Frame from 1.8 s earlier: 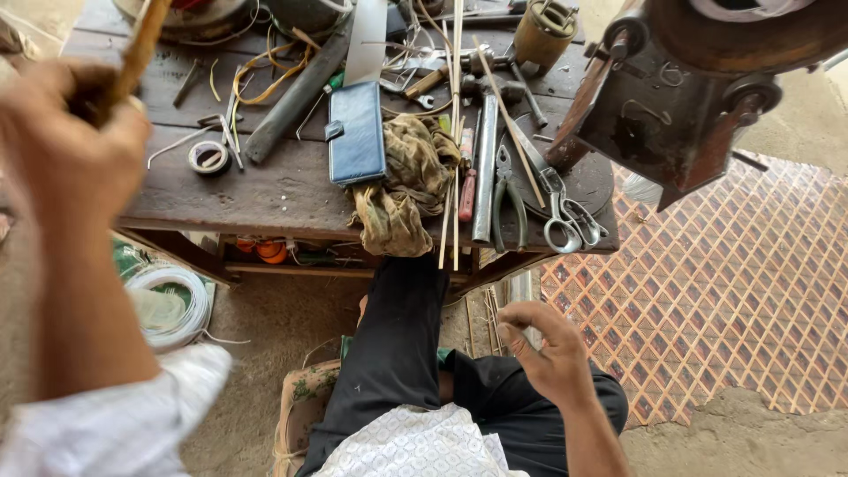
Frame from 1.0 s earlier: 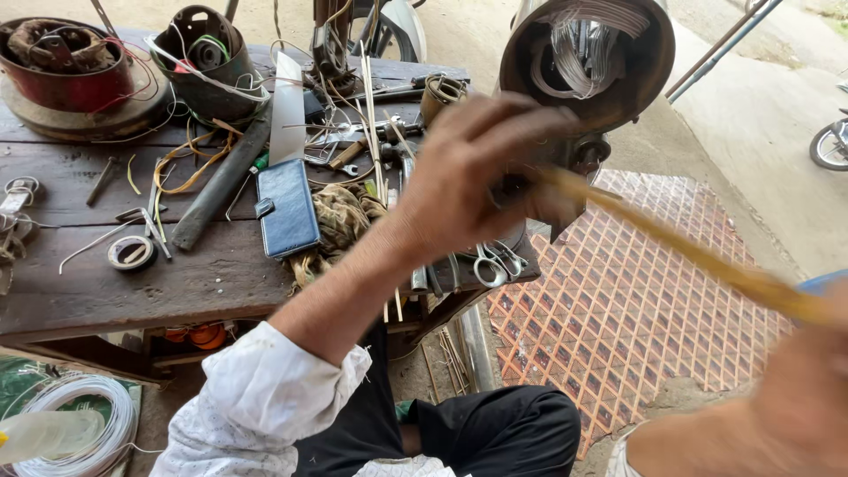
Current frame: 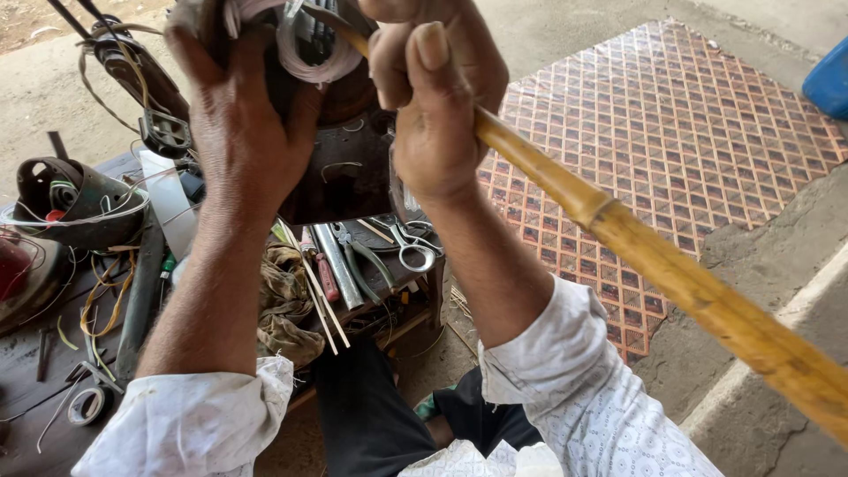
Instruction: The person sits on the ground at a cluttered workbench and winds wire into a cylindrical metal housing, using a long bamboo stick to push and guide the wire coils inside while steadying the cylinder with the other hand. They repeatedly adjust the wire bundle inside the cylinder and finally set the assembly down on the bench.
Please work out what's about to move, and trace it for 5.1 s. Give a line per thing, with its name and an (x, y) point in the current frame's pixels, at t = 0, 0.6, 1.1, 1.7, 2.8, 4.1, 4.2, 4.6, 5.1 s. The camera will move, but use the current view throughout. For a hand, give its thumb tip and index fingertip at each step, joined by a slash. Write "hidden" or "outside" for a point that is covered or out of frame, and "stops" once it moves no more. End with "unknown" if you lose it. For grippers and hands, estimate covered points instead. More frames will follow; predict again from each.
long bamboo stick: (610, 223) (603, 237) (610, 152) (572, 61) (556, 125) (549, 16) (560, 79) (561, 190) (545, 69)
cylindrical metal motor housing with wire coils: (311, 33) (297, 50) (322, 17) outside outside outside outside outside outside
left hand: (311, 87)/(258, 35) (305, 109)/(269, 37) (326, 96)/(287, 61) (357, 113)/(326, 52) (372, 120)/(368, 103) (366, 116)/(313, 71) (366, 119)/(314, 58) (369, 129)/(307, 36) (359, 134)/(336, 37)
right hand: (436, 41)/(382, 7) (459, 136)/(399, 77) (790, 171)/(743, 7) outside outside/(445, 61) outside outside/(440, 20) (633, 148)/(541, 140) outside

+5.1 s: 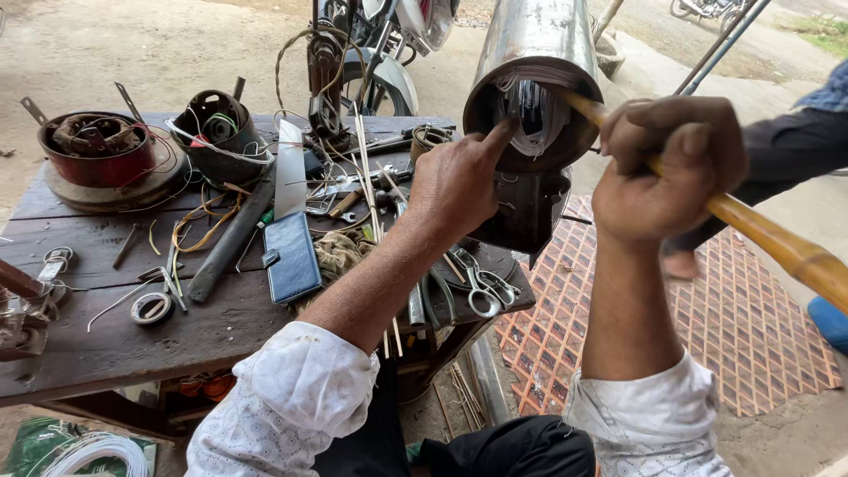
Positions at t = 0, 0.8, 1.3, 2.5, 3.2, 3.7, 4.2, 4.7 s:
long bamboo stick: (716, 203) (685, 217) (717, 184) (698, 218) (720, 256) (697, 245) (721, 209) (733, 294)
left hand: (487, 188)/(509, 114) (484, 189)/(506, 109) (491, 188)/(498, 108) (492, 178)/(484, 111) (477, 187)/(485, 119) (476, 185)/(492, 116) (491, 187)/(484, 104) (478, 181)/(488, 114)
right hand: (702, 138)/(648, 123) (617, 107)/(582, 105) (668, 98)/(622, 106) (674, 135)/(645, 123) (675, 156)/(638, 138) (633, 133)/(597, 125) (666, 128)/(630, 122) (721, 228)/(686, 209)

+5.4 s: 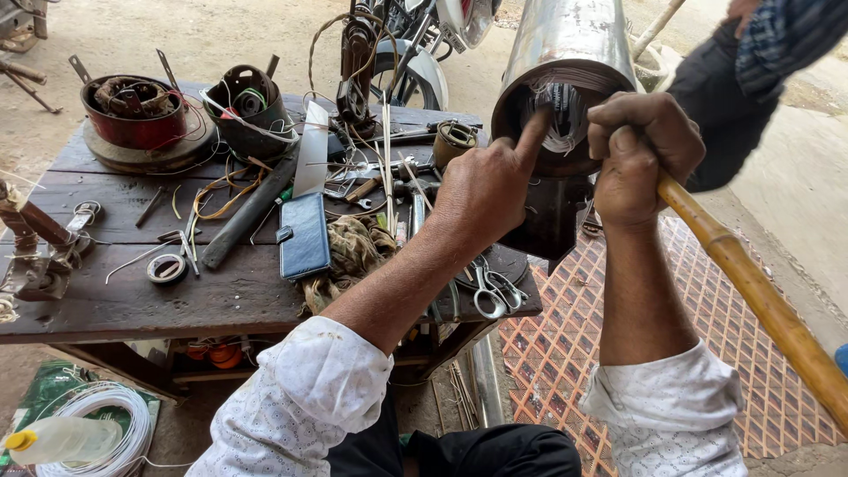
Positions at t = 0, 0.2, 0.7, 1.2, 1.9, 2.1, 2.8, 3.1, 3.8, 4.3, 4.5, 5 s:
long bamboo stick: (716, 241) (721, 220) (755, 234) (744, 286) (739, 247) (715, 325) (716, 278) (691, 267) (706, 333) (760, 312) (751, 295) (762, 300)
cylindrical metal motor housing with wire coils: (567, 77) (566, 78) (565, 83) (558, 76) (558, 77) (555, 79) (560, 72) (561, 75) (558, 71) (566, 77) (572, 74) (584, 78)
left hand: (510, 189)/(542, 100) (511, 183)/(548, 113) (526, 188)/(552, 105) (504, 190)/(525, 126) (518, 180)/(523, 95) (513, 184)/(518, 97) (500, 187)/(522, 115) (513, 186)/(521, 106) (505, 187)/(517, 123) (516, 186)/(530, 106) (549, 159)/(528, 101) (533, 135)/(521, 60)
right hand: (629, 129)/(608, 114) (645, 123)/(621, 114) (731, 162)/(706, 140) (702, 174)/(678, 155) (681, 132)/(653, 129) (669, 225)/(645, 207) (631, 149)/(615, 131) (615, 139)/(596, 128) (667, 255)/(656, 229) outside/(819, 294) (846, 332)/(790, 260) outside/(806, 303)

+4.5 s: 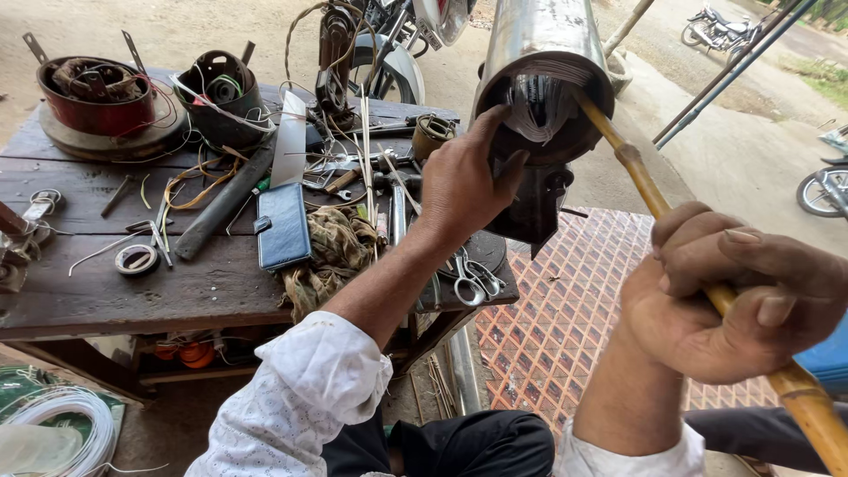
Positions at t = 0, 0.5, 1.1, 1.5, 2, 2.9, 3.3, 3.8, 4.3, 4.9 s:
long bamboo stick: (702, 272) (711, 277) (767, 223) (775, 239) (765, 241) (780, 287) (783, 248) (778, 308) (771, 229) (763, 330)
cylindrical metal motor housing with wire coils: (545, 72) (555, 77) (558, 90) (543, 78) (533, 79) (535, 77) (536, 73) stops
left hand: (523, 153)/(503, 97) (508, 131)/(496, 58) (568, 64)/(603, 35) (527, 165)/(504, 123) (517, 131)/(491, 121) (519, 153)/(498, 127) (510, 132)/(494, 117) (523, 141)/(504, 122) (519, 131)/(502, 116) (519, 140)/(506, 120)
right hand: (779, 300)/(734, 240) (803, 340)/(748, 278) (758, 158)/(704, 161) (714, 138)/(659, 136) (683, 123)/(631, 119) (760, 188)/(633, 189) (745, 137)/(653, 136) (689, 171)/(611, 182) (698, 101)/(622, 111) (747, 237)/(672, 224)

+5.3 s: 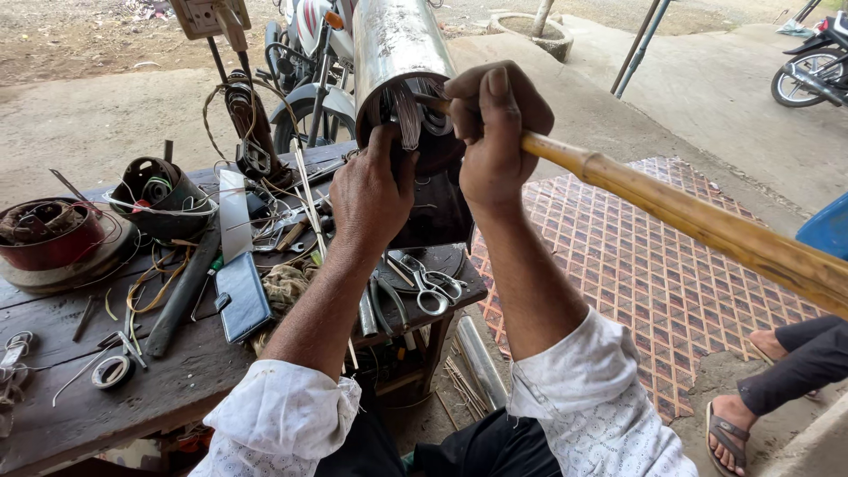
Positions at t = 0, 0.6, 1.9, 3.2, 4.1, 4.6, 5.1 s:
long bamboo stick: (623, 182) (628, 171) (612, 268) (599, 252) (570, 130) (567, 283) (591, 275)
left hand: (412, 153)/(394, 135) (417, 171)/(398, 136) (414, 141)/(388, 159) (414, 141)/(393, 143) (422, 182)/(420, 139) (422, 184)/(407, 140) (401, 186)/(391, 141)
right hand: (503, 76)/(464, 97) (479, 70)/(450, 102) (481, 120)/(453, 124) (489, 130)/(473, 107) (475, 56)/(454, 90) (517, 208)/(489, 188) (492, 141)/(489, 114)

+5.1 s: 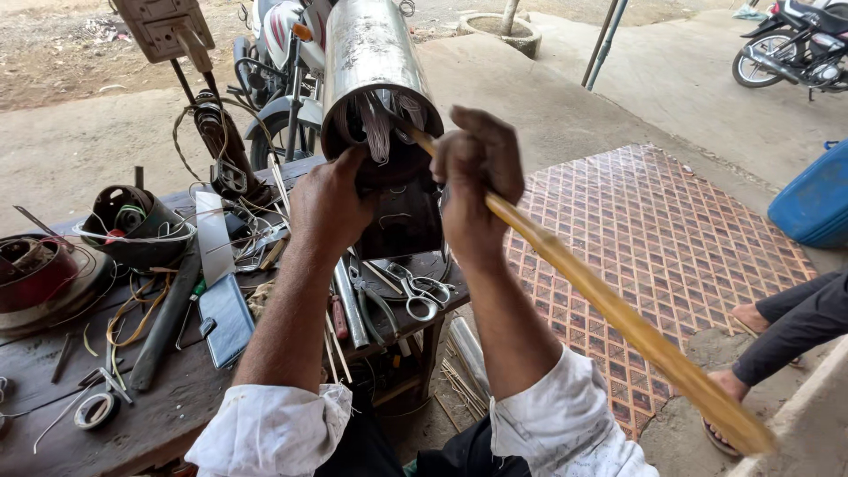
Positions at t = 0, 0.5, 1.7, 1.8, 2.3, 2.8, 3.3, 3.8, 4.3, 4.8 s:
long bamboo stick: (570, 268) (563, 265) (557, 210) (561, 265) (607, 280) (613, 236) (611, 230) (579, 248) (517, 196) (628, 296)
left hand: (379, 194)/(365, 150) (385, 199)/(377, 157) (383, 189)/(386, 150) (383, 190)/(386, 153) (393, 192)/(372, 142) (400, 200)/(371, 157) (398, 196)/(364, 166) (409, 186)/(378, 158) (414, 169)/(385, 164) (381, 175)/(367, 147)
right hand: (462, 144)/(457, 117) (474, 139)/(462, 109) (433, 116)/(422, 136) (464, 168)/(450, 183) (566, 213)/(524, 206) (484, 148)/(451, 161) (500, 145)/(462, 156) (457, 136)/(431, 154) (406, 108)/(396, 126) (658, 273)/(586, 269)

